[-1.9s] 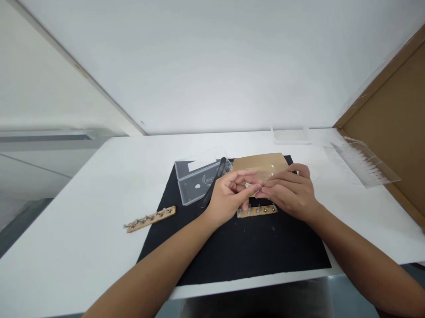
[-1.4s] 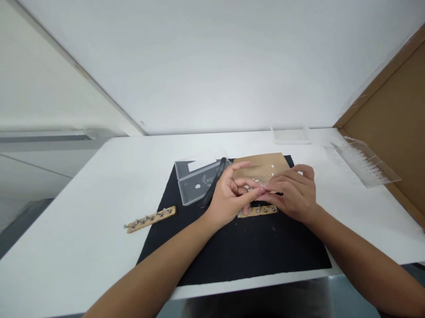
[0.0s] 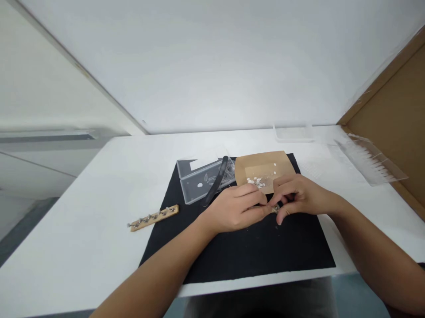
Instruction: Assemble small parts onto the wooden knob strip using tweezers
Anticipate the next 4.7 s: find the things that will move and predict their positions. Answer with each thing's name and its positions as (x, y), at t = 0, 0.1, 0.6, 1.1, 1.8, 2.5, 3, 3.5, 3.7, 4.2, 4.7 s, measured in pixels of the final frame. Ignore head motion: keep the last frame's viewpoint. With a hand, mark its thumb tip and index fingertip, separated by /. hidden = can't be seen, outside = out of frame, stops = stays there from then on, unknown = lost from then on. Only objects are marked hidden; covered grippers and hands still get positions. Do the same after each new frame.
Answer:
left hand: (267, 214)/(271, 215) (267, 213)/(273, 215) (268, 213)/(274, 215) (270, 224)/(266, 218) (273, 253)/(262, 226) (275, 265)/(255, 236) (275, 264)/(255, 236) (275, 263)/(255, 237) (275, 257)/(259, 235) (266, 213)/(269, 211) (266, 212)/(267, 211)
right hand: (278, 226)/(270, 210) (278, 225)/(271, 210) (276, 226)/(273, 211) (276, 222)/(271, 210) (271, 218)/(267, 209) (270, 218)/(266, 208) (270, 218)/(266, 208) (269, 217)/(266, 208) (270, 217)/(266, 209) (269, 217)/(268, 209) (269, 222)/(271, 210)

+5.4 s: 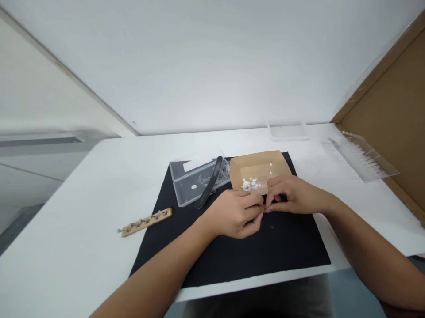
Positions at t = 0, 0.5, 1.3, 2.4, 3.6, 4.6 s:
left hand: (261, 213)/(261, 214) (261, 213)/(263, 212) (249, 199)/(252, 200) (258, 208)/(258, 208) (261, 212)/(261, 211) (261, 215)/(257, 208)

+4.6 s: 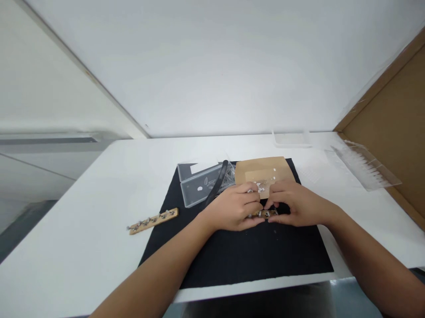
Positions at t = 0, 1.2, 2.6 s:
wooden strip with metal knobs: (260, 215) (259, 216) (271, 197)
left hand: (264, 218)/(260, 212) (252, 208)/(254, 196) (243, 201)/(248, 196)
right hand: (270, 221)/(269, 213) (266, 224)/(269, 214) (284, 200)/(281, 188)

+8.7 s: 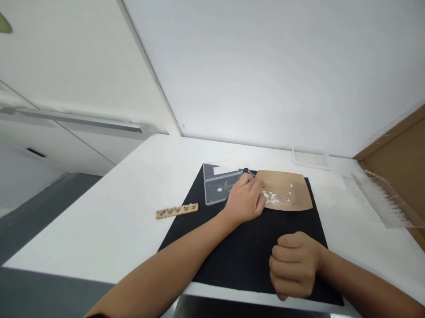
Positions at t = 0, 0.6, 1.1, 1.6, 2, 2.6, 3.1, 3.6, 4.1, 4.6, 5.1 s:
curved black nail file: (240, 178) (245, 179) (252, 175) (285, 227) (275, 223) (272, 231) stops
brown paper tray with white bits: (284, 190) (284, 190) (284, 190) (281, 186) (284, 178) (288, 176) stops
left hand: (260, 193)/(265, 190) (247, 182)/(240, 182) (257, 177)/(255, 168) (283, 237)/(286, 223) (280, 231)/(280, 218) (277, 219)/(271, 217) (274, 233)/(273, 226) (277, 230)/(271, 228) (275, 217)/(285, 211) (179, 211)/(167, 190) (180, 212)/(176, 198)
right hand: (268, 297)/(278, 275) (267, 250)/(276, 252) (276, 228)/(277, 232) (286, 202)/(290, 204) (289, 193)/(292, 194) (287, 198)/(293, 198) (293, 197)/(302, 208) (293, 203)/(295, 208) (297, 202)/(291, 205) (286, 215)/(282, 217) (282, 233)/(279, 230)

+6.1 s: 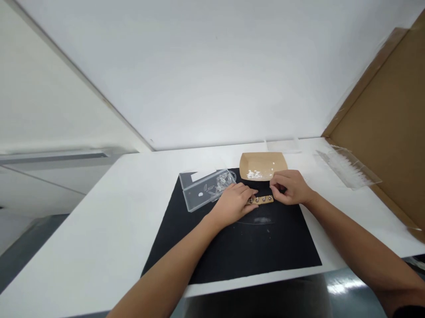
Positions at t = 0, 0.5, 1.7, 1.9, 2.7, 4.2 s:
right hand: (273, 188)/(274, 190) (266, 198)/(265, 197) (264, 198)/(264, 200) (265, 195)/(265, 199) (264, 193)/(262, 196) (263, 196)/(262, 196)

